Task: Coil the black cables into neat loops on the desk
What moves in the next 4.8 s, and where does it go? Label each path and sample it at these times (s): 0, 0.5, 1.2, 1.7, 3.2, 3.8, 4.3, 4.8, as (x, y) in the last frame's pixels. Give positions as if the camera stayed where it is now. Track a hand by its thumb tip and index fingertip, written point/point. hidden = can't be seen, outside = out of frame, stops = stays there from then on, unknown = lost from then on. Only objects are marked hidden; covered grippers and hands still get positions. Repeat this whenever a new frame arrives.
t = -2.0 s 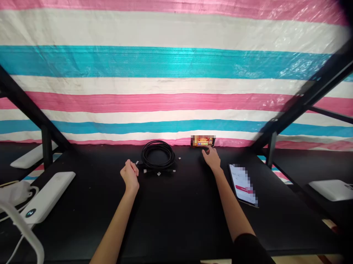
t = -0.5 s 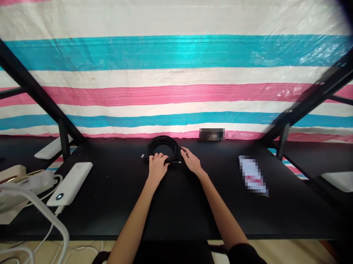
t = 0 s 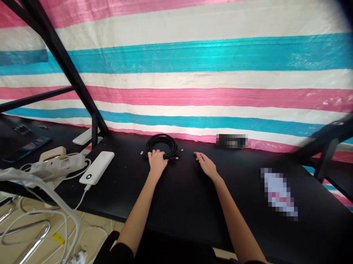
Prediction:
bundle of coiled black cables: (162, 147) (149, 144) (148, 144) (137, 145) stops
black HDMI cable: hidden hidden hidden hidden hidden (198, 208) (189, 208) (178, 194)
left hand: (168, 158)/(165, 156) (157, 155)/(153, 152) (155, 152)/(152, 153) (146, 151)/(144, 152) unknown
right hand: (198, 154)/(194, 153) (196, 156)/(193, 155) (195, 159)/(192, 156) (195, 160)/(193, 156) (196, 158)/(193, 156) (200, 154)/(192, 155) (186, 171)/(185, 163) (183, 192)/(190, 194)

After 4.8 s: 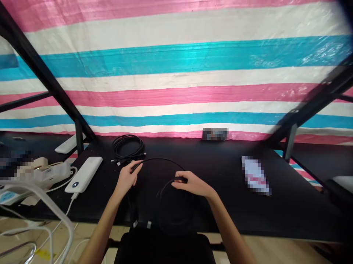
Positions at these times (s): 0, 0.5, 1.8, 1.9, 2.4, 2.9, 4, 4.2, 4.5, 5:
black HDMI cable: (168, 187) (198, 180) (186, 177) (188, 180) (175, 188) (174, 200) (196, 213) (208, 208) (232, 226) (239, 221)
left hand: (143, 164)/(144, 160) (124, 174)/(124, 171) (103, 173)/(108, 171) (104, 173)/(109, 170) (117, 176)/(114, 169) (171, 216)/(173, 212) (193, 234)/(199, 214) (177, 191)/(180, 176) (180, 183)/(181, 174) (197, 223)/(201, 209)
right hand: (172, 184)/(179, 185) (237, 174)/(234, 181) (242, 181)/(241, 183) (245, 183)/(244, 184) (223, 182)/(220, 183) (197, 212)/(194, 215) (237, 229)/(224, 224) (249, 218)/(230, 212) (244, 197)/(228, 199) (237, 189)/(225, 202)

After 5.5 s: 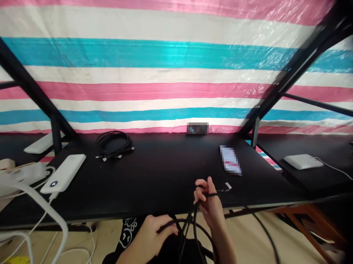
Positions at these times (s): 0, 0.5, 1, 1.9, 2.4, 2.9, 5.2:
black HDMI cable: (196, 220) (168, 190) (171, 205) outside outside outside hidden
left hand: (174, 223)/(176, 236) (51, 226)/(66, 219) outside/(74, 238) outside outside outside/(165, 263) unknown
right hand: (209, 176)/(195, 185) (279, 214)/(258, 208) (313, 244)/(320, 254) unknown

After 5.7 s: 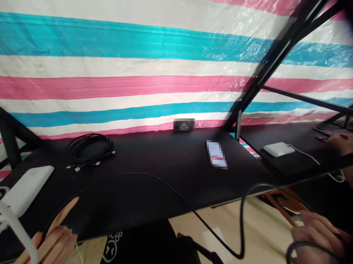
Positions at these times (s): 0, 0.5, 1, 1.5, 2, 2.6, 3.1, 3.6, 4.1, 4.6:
black HDMI cable: hidden (177, 174) (169, 172) (171, 178) (165, 173) (150, 170) (150, 168) (146, 167) (142, 157) (150, 156)

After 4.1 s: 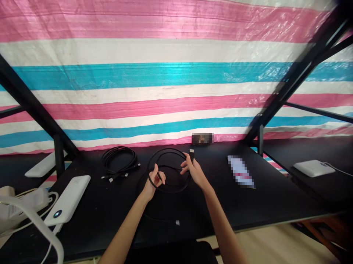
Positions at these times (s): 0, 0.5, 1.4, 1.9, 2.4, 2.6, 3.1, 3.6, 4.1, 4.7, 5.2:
black HDMI cable: (169, 172) (178, 172) (170, 169) (171, 170) (187, 167) (196, 169) (190, 177) (185, 181) (179, 183) (175, 184) (174, 184)
left hand: (156, 163)/(163, 183) (155, 165)/(168, 173) (146, 163)/(148, 179) (150, 162)/(151, 174) (155, 166)/(160, 160) (148, 164)/(152, 160) (163, 180)/(160, 181) (160, 173)/(161, 170) (162, 169)/(171, 166) (166, 172)/(169, 174) (164, 173)/(167, 170)
right hand: (186, 155)/(183, 152) (191, 167)/(194, 167) (191, 177)/(188, 169) (190, 174)/(190, 183) (212, 167)/(207, 172) (219, 168)/(212, 173) (206, 173)/(216, 175) (198, 180)/(202, 179) (182, 181)/(185, 183) (175, 193)/(177, 190) (178, 186)/(182, 168)

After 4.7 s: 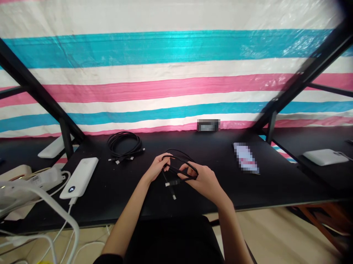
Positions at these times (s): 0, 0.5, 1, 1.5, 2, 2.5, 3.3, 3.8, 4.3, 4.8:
black HDMI cable: (180, 167) (180, 167) (179, 171) (179, 171) (179, 171) (178, 165) (179, 166) (178, 170) (185, 160) (195, 159)
left hand: (171, 156)/(174, 158) (170, 157)/(172, 155) (167, 155)/(169, 151) (168, 160)/(170, 158) (168, 157)/(169, 157) (158, 150)/(161, 157) (165, 156)/(165, 144) (174, 158)/(173, 151) (172, 161)/(176, 159) (165, 154)/(160, 144)
right hand: (180, 175)/(182, 173) (183, 169)/(187, 153) (188, 172)/(185, 168) (188, 171)/(183, 168) (184, 174)/(181, 163) (206, 158)/(206, 155) (204, 156)/(193, 151) (184, 165)/(184, 156) (203, 158)/(203, 156) (211, 159)/(217, 160)

